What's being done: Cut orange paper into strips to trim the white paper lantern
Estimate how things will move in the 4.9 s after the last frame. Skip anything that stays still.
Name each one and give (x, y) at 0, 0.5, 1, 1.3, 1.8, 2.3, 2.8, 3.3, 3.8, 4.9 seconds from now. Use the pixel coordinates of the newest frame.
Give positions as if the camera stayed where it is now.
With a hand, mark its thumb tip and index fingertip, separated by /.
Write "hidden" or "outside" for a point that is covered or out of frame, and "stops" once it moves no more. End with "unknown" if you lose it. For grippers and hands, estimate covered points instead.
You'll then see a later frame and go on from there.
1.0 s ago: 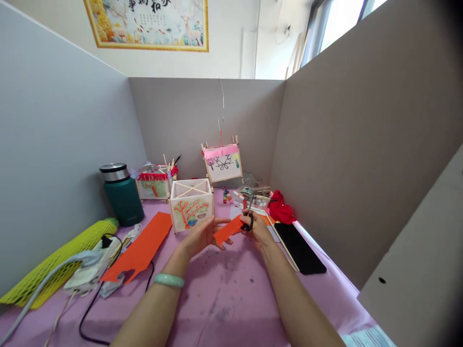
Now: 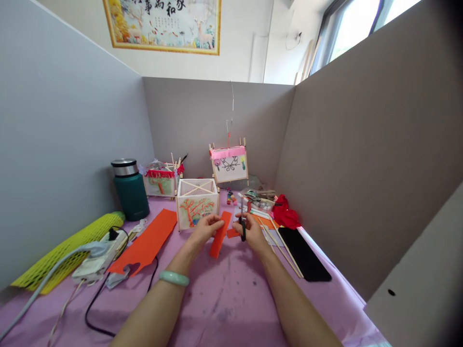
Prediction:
black-handled scissors: (242, 221) (227, 231) (227, 230) (217, 239) (218, 238) (218, 237) (218, 237) (231, 226) (247, 230) (247, 230)
long orange paper strip: (221, 234) (215, 221) (210, 210) (197, 206) (197, 204) (198, 205) (198, 204) (215, 214) (230, 251) (224, 251)
left hand: (227, 223)/(223, 225) (218, 211)/(214, 215) (214, 212)/(211, 216) (202, 207)/(202, 209) (202, 207)/(202, 209) (203, 207)/(203, 208) (202, 207)/(203, 207) (219, 216)/(217, 219) (228, 245)/(230, 245) (135, 161)/(109, 152)
right hand: (232, 225)/(236, 217) (217, 238)/(222, 226) (220, 234)/(220, 229) (213, 247)/(210, 240) (212, 248)/(211, 242) (212, 246)/(212, 242) (211, 246)/(213, 243) (221, 230)/(223, 222) (249, 237)/(252, 230) (245, 233)/(248, 233)

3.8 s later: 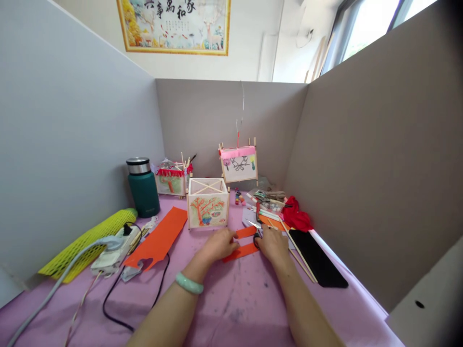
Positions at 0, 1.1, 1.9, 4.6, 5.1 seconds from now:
teal insulated bottle: (143, 189) (143, 189) (143, 189) hidden (139, 281)
round black and steel bottle lid: (137, 161) (140, 159) (208, 275) hidden hidden
left hand: (239, 245)/(241, 245) (149, 160)/(125, 150) (201, 293)/(221, 255) unknown
right hand: (260, 238)/(262, 231) (255, 233)/(258, 234) (255, 228)/(257, 226) unknown

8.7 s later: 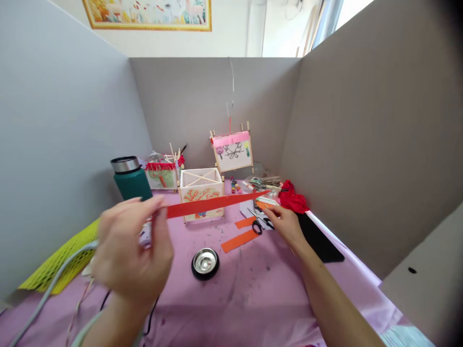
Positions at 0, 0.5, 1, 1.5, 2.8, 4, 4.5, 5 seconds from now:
crumpled white paper wrapper: hidden hidden (129, 270) (200, 310) (225, 302) (239, 271) (244, 273) (242, 282)
right hand: (266, 209)/(263, 213) (266, 228)/(264, 231) (262, 230)/(260, 232) (231, 286)/(219, 282) (244, 299)/(242, 292) (258, 280)/(251, 273) (261, 281)/(252, 271) (258, 275)/(251, 267)

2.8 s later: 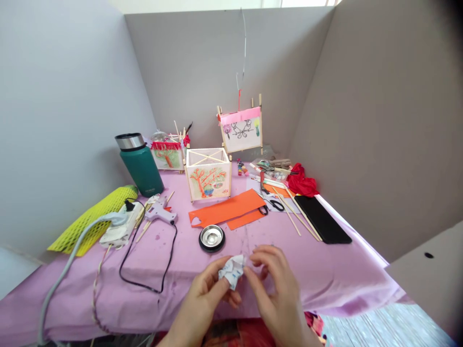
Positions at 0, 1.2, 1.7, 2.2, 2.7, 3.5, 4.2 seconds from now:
crumpled white paper wrapper: (233, 271) (247, 245) (249, 249) (247, 256) (245, 257) (245, 255) hidden
left hand: (234, 274)/(238, 260) (236, 262)/(245, 247) (240, 260)/(250, 260) (246, 274)/(253, 273) (243, 272)/(251, 273) (244, 269)/(254, 271) unknown
right hand: (250, 270)/(247, 263) (263, 255)/(257, 248) (266, 255)/(258, 247) (264, 250)/(257, 243) (246, 257)/(242, 254) (251, 250)/(246, 250) (222, 251)/(212, 261)

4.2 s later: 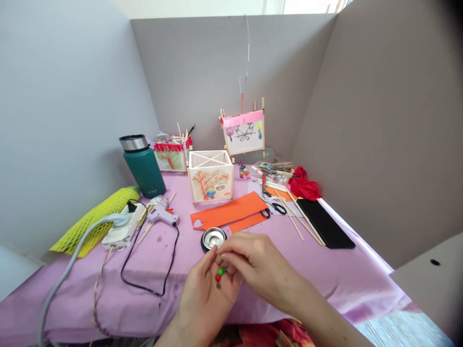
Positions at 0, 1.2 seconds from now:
right hand: (225, 255)/(215, 265) (130, 175)/(161, 152)

